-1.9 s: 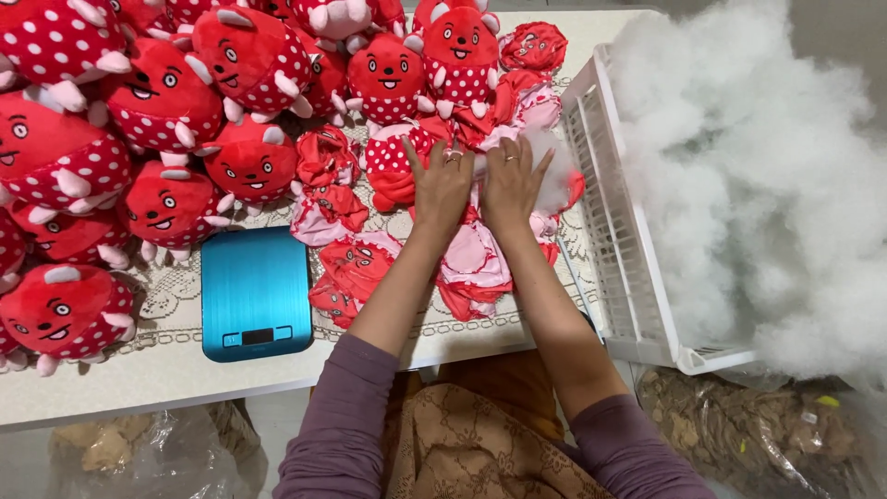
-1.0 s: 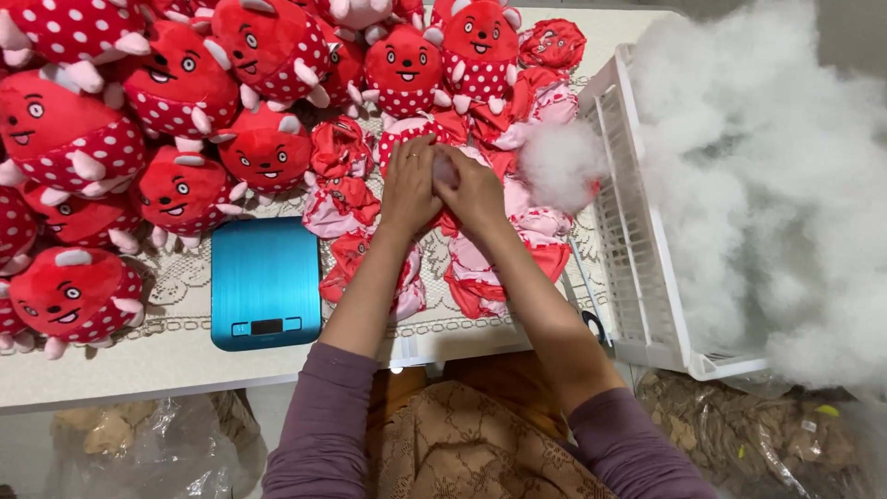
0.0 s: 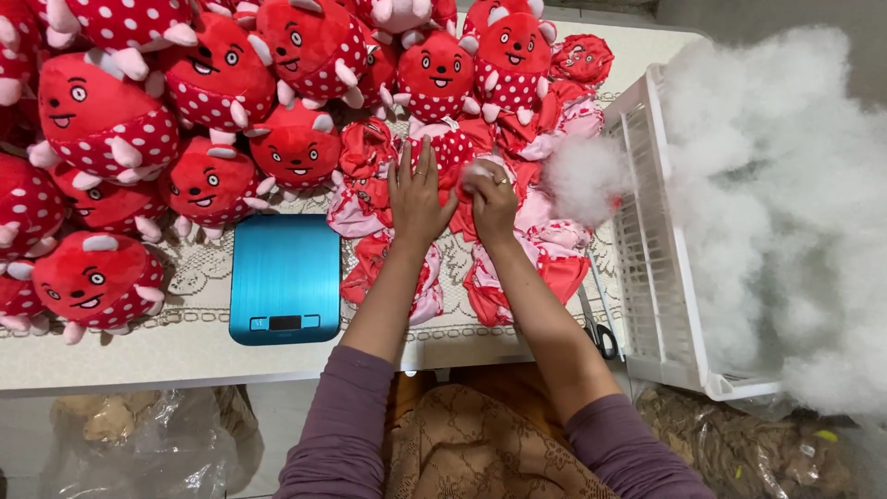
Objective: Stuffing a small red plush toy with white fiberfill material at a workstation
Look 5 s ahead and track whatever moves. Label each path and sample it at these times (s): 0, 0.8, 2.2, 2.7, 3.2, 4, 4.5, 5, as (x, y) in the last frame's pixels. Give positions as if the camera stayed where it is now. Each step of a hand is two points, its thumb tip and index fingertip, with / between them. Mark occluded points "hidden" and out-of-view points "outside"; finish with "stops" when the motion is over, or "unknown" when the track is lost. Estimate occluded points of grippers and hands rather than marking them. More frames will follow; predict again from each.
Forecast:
small tuft of white fiberfill: (475, 175) (470, 167) (458, 182) hidden hidden hidden hidden hidden
left hand: (454, 190)/(435, 148) (437, 179)/(434, 155) (442, 181)/(435, 143) (442, 181)/(441, 148) (447, 198)/(456, 148) (447, 183)/(466, 156) (441, 181)/(444, 149) (437, 185)/(449, 152)
right hand: (471, 179)/(461, 181) (471, 181)/(456, 172) (455, 190)/(456, 187) (445, 177)/(441, 146) (449, 143)/(467, 130) (460, 141)/(458, 132) (450, 169)/(450, 173) (448, 154)/(449, 150)

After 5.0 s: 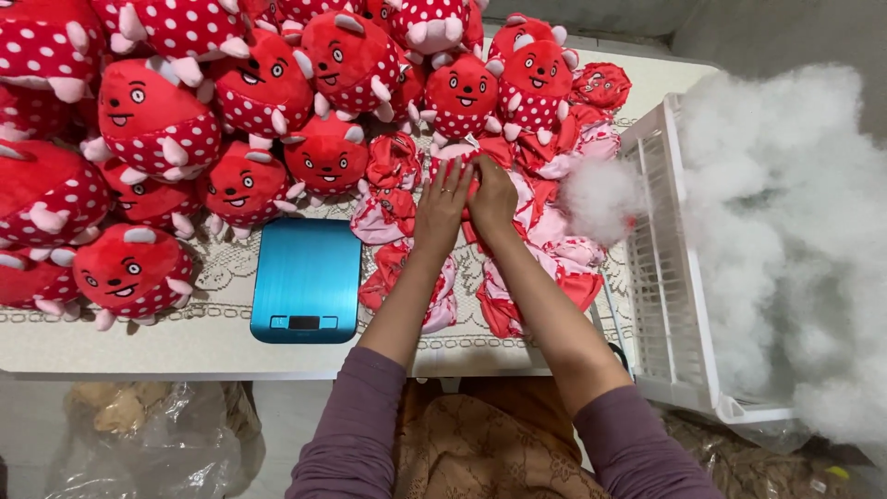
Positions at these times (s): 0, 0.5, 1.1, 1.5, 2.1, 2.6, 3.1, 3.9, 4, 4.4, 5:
left hand: (457, 198)/(471, 167) (450, 194)/(451, 158) (455, 206)/(458, 168) (450, 192)/(451, 186) (450, 195)/(443, 155) (451, 204)/(466, 169) (439, 195)/(453, 156) (445, 190)/(455, 159) (445, 190)/(453, 160) stops
right hand: (470, 169)/(471, 166) (473, 192)/(474, 172) (472, 200)/(467, 194) (466, 196)/(457, 178) (462, 199)/(467, 195) (480, 169)/(467, 145) (473, 189)/(465, 159) (456, 196)/(455, 143) (448, 207)/(451, 165) (453, 166)/(447, 148) (481, 203)/(471, 174)

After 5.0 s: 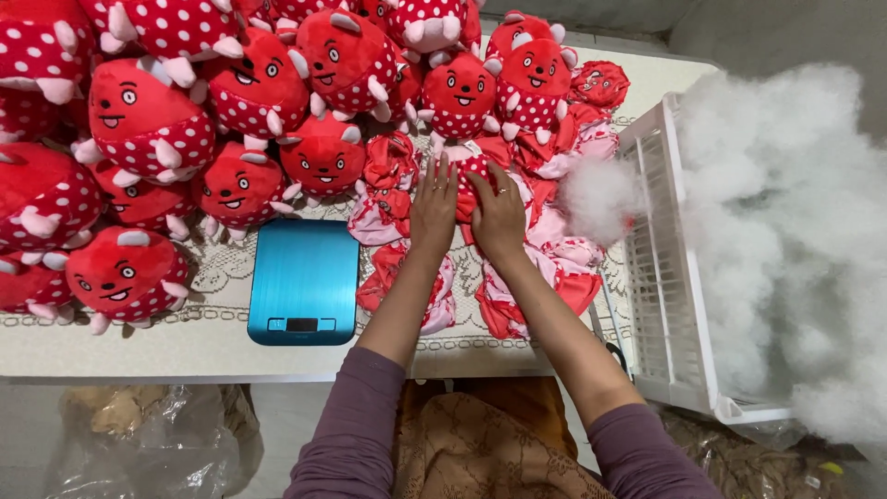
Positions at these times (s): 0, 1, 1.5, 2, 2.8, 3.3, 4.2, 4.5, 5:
left hand: (448, 194)/(456, 165) (448, 192)/(458, 166) (448, 201)/(459, 171) (451, 201)/(466, 167) (481, 193)/(474, 171) (547, 201)/(563, 154) (547, 189)/(554, 177) (541, 185)/(553, 169) (536, 181)/(535, 182)
right hand: (481, 202)/(471, 173) (473, 184)/(463, 172) (477, 188)/(466, 171) (476, 184)/(469, 169) (493, 198)/(482, 173) (559, 203)/(564, 171) (551, 208)/(558, 172) (556, 187)/(564, 182) (559, 175)/(561, 176)

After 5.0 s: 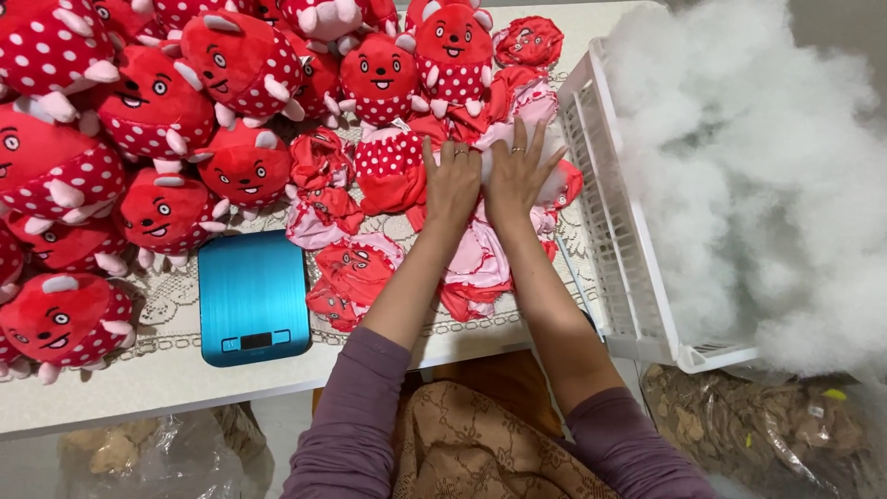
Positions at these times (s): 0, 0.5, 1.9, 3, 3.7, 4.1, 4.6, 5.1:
small tuft of white fiberfill: (485, 166) (459, 165) (409, 162) (402, 185) (411, 165) (398, 187) hidden hidden
left hand: (471, 159)/(471, 159) (456, 173)/(448, 150) (390, 178)/(381, 147) (396, 179)/(391, 151) (388, 195)/(386, 144) (383, 187)/(374, 145) (386, 187)/(385, 148) (381, 195)/(379, 149)
right hand: (495, 147)/(498, 149) (498, 167)/(495, 111) (409, 171)/(411, 152) (398, 178)/(396, 162) (401, 171)/(399, 152) (394, 188)/(391, 180) (391, 149)/(396, 148) (405, 178)/(404, 170)

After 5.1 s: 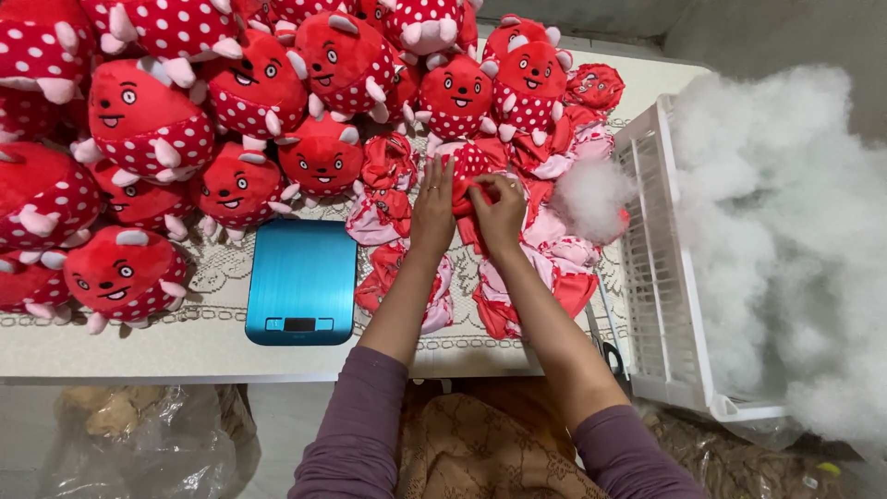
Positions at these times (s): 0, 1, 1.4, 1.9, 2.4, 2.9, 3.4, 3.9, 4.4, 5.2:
left hand: (440, 201)/(452, 158) (448, 200)/(455, 161) (444, 193)/(452, 165) (447, 190)/(455, 164) (437, 187)/(434, 151) (448, 191)/(455, 177) (451, 199)/(465, 168) (449, 200)/(462, 171) (445, 204)/(443, 156) (442, 198)/(450, 165)
right hand: (471, 189)/(473, 181) (468, 196)/(454, 146) (465, 178)/(447, 151) (461, 170)/(449, 139) (462, 204)/(465, 166) (475, 188)/(468, 173) (482, 192)/(477, 188) (477, 206)/(479, 191) (454, 202)/(453, 197) (464, 195)/(447, 152)

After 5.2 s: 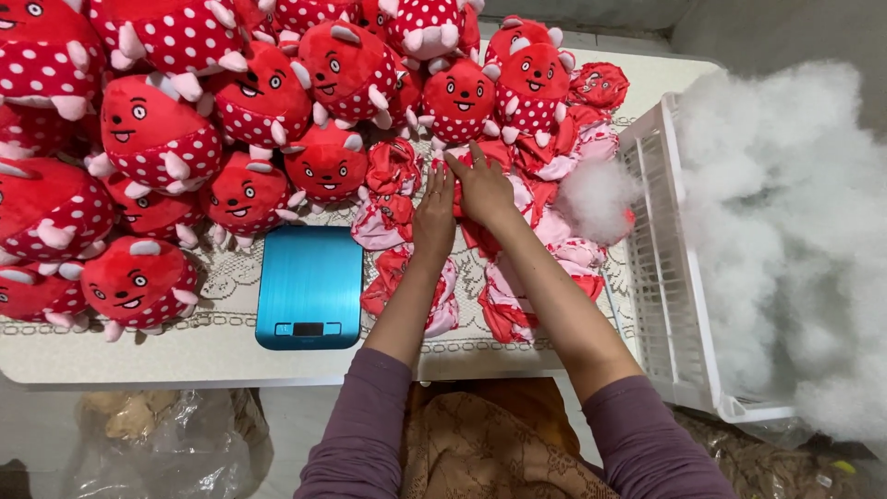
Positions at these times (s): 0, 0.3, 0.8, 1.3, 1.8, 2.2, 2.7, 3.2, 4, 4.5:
left hand: (443, 202)/(450, 170) (443, 200)/(453, 168) (446, 201)/(451, 168) (442, 200)/(451, 173) (446, 204)/(447, 162) (445, 196)/(450, 161) (456, 198)/(466, 180) (452, 195)/(460, 170) (518, 187)/(525, 165) (541, 198)/(546, 191)
right hand: (464, 199)/(447, 157) (466, 183)/(453, 153) (469, 205)/(452, 154) (457, 172)/(457, 159) (460, 197)/(476, 159) (480, 197)/(473, 172) (477, 197)/(473, 195) (477, 197)/(465, 186) (566, 210)/(589, 164) (547, 206)/(582, 157)

